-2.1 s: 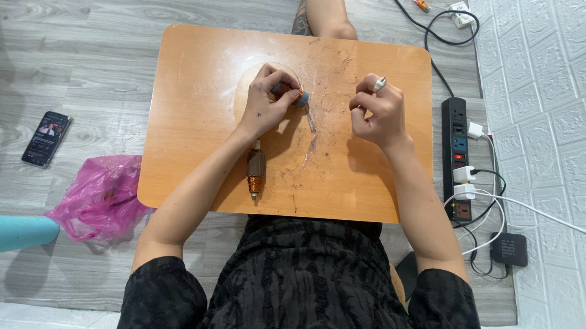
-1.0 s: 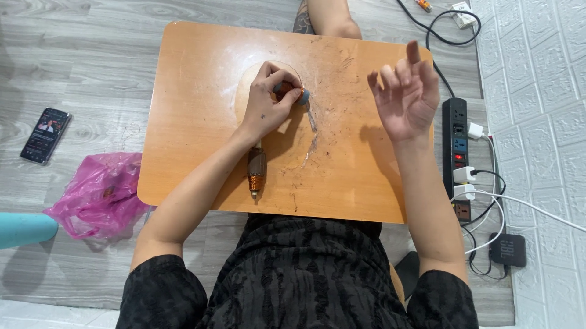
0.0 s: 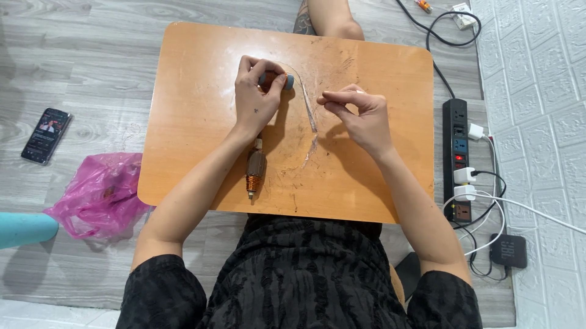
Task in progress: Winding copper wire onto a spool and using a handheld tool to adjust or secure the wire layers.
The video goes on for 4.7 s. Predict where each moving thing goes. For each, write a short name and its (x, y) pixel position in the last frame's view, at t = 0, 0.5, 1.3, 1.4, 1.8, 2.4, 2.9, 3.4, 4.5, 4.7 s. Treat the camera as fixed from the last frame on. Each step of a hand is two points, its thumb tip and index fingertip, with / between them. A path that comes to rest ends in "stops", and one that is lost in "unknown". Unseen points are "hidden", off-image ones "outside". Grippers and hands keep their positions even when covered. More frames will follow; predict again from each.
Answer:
grey tube spool wound with copper wire: (275, 80) (250, 61) (295, 85) (296, 86) (306, 108) (317, 98) (310, 93) (317, 121) (298, 86) (300, 90)
left hand: (283, 76)/(282, 76) (256, 55)/(255, 55) (306, 91)/(306, 93) (306, 91)/(306, 92) (317, 117)/(317, 92) (310, 107)/(312, 81) (311, 100)/(312, 79) (308, 124)/(316, 103) (309, 94)/(301, 66) (309, 99)/(300, 66)
right hand: (326, 109)/(323, 97) (333, 120)/(323, 119) (313, 117)/(321, 101) (312, 116)/(318, 106) (335, 92)/(328, 93) (318, 102)/(313, 105) (325, 108)/(319, 109) (336, 93)/(332, 95) (318, 114)/(308, 113) (324, 108)/(314, 107)

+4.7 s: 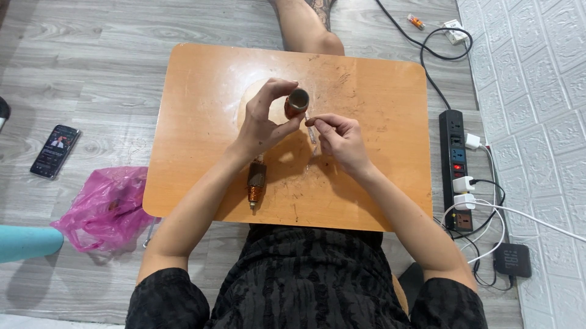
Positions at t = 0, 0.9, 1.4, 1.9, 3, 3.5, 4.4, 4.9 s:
grey tube spool wound with copper wire: (296, 103) (289, 95) (303, 130) (296, 106) (298, 108) (301, 119) (290, 104) (294, 120)
left hand: (305, 112)/(296, 81) (296, 100)/(291, 79) (310, 134)/(315, 120) (308, 110)/(306, 94) (309, 116)/(311, 95) (307, 127)/(313, 105) (296, 107)/(291, 92) (305, 126)/(307, 110)
right hand: (320, 120)/(311, 120) (313, 120)/(303, 121) (327, 112)/(321, 112) (311, 126)/(303, 127) (316, 124)/(308, 127) (308, 136)/(306, 139) (306, 131)/(299, 137) (316, 119)/(310, 127)

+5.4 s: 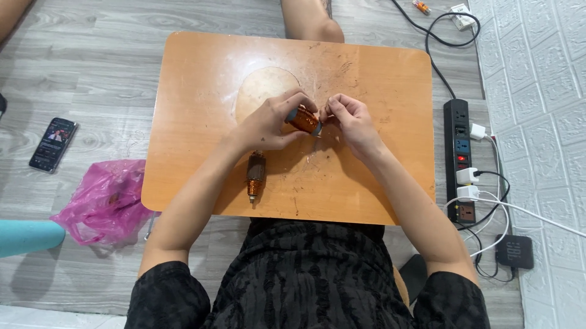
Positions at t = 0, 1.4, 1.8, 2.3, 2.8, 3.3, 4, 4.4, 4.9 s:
grey tube spool wound with copper wire: (304, 121) (291, 95) (296, 120) (294, 107) (290, 94) (295, 111) (292, 105) (294, 98) (299, 104)
left hand: (307, 134)/(313, 111) (301, 103)/(303, 79) (301, 132)/(304, 111) (302, 115)/(298, 101) (301, 102)/(298, 77) (301, 117)/(304, 99) (300, 116)/(302, 98) (305, 109)/(304, 81) (298, 102)/(299, 86)
right hand: (330, 98)/(327, 112) (309, 122)/(305, 123) (314, 118)/(309, 119) (312, 119)/(308, 121) (304, 126)/(299, 125) (311, 118)/(305, 119) (311, 122)/(310, 118) (309, 119)/(308, 113) (310, 113)/(307, 112)

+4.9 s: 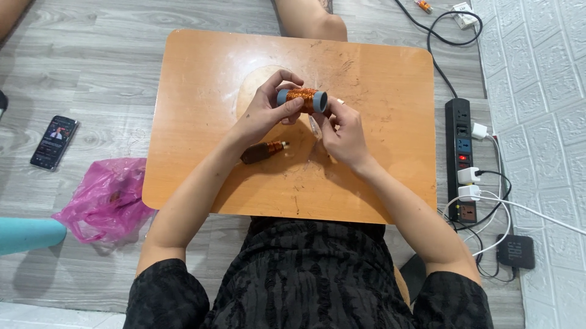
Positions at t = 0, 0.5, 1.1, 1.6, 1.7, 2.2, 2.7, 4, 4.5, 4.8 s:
grey tube spool wound with copper wire: (302, 100) (303, 107) (302, 105) (298, 97) (298, 96) (300, 102) (301, 102) (302, 107) (307, 116) (308, 110)
left hand: (301, 98)/(302, 81) (300, 91)/(310, 96) (307, 102)/(307, 100) (302, 101)/(301, 85) (301, 104)/(303, 86) (310, 110)/(302, 92) (303, 101)/(302, 91) (311, 118)/(315, 93) (311, 128)/(316, 109) (307, 118)/(312, 99)
right hand: (313, 109)/(310, 108) (317, 108)/(319, 89) (312, 112)/(321, 90) (315, 112)/(314, 114) (315, 112)/(314, 115) (316, 113)/(315, 116) (317, 114)/(315, 116) (319, 108)/(315, 111) (321, 101)/(326, 106) (323, 99)/(326, 104)

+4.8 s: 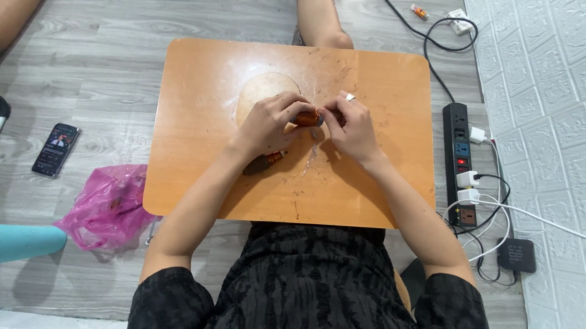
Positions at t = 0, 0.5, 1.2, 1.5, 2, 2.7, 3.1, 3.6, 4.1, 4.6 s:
grey tube spool wound with copper wire: (305, 118) (297, 101) (299, 103) (298, 102) (306, 121) (301, 101) (308, 126) (301, 110) (296, 98) (303, 121)
left hand: (304, 126)/(310, 108) (310, 112)/(302, 91) (309, 108)/(301, 93) (307, 104)/(302, 93) (313, 135)/(315, 113) (309, 107)/(305, 87) (317, 144)/(317, 112) (309, 120)/(300, 102) (304, 108)/(293, 90) (308, 134)/(305, 105)
right hand: (320, 107)/(323, 113) (314, 116)/(307, 118) (315, 115)/(311, 114) (316, 110)/(315, 107) (325, 102)/(325, 104) (317, 117)/(311, 121) (328, 108)/(324, 114) (315, 119)/(312, 119) (308, 127)/(304, 126) (318, 118)/(313, 121)

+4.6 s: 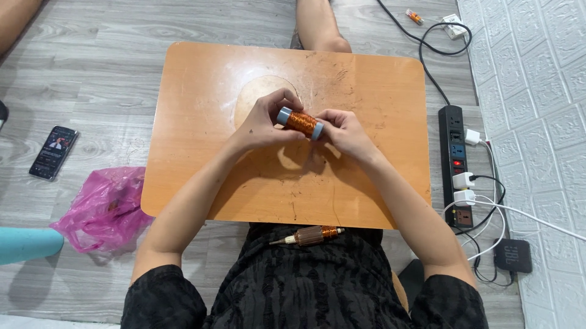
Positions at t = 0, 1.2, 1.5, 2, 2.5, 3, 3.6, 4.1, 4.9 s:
grey tube spool wound with copper wire: (300, 123) (297, 112) (295, 110) (300, 118) (304, 113) (323, 96) (333, 87) (325, 94) (313, 101)
motor armature with copper windings: (311, 235) (311, 235) (311, 235) (311, 235) (311, 235) (313, 211) (307, 117) (307, 116) (305, 135)
left hand: (305, 137)/(302, 108) (303, 118)/(294, 105) (303, 117)/(288, 106) (301, 112)/(294, 113) (315, 159)/(287, 144) (310, 223)/(302, 201) (308, 125)/(301, 101) (311, 125)/(297, 75) (320, 114)/(309, 89)
right hand: (314, 120)/(310, 124) (311, 125)/(310, 126) (312, 122)/(320, 107) (310, 120)/(308, 95) (314, 116)/(312, 102) (334, 99)/(331, 89) (347, 93)/(345, 82) (338, 98)/(336, 86) (327, 105)/(328, 86)

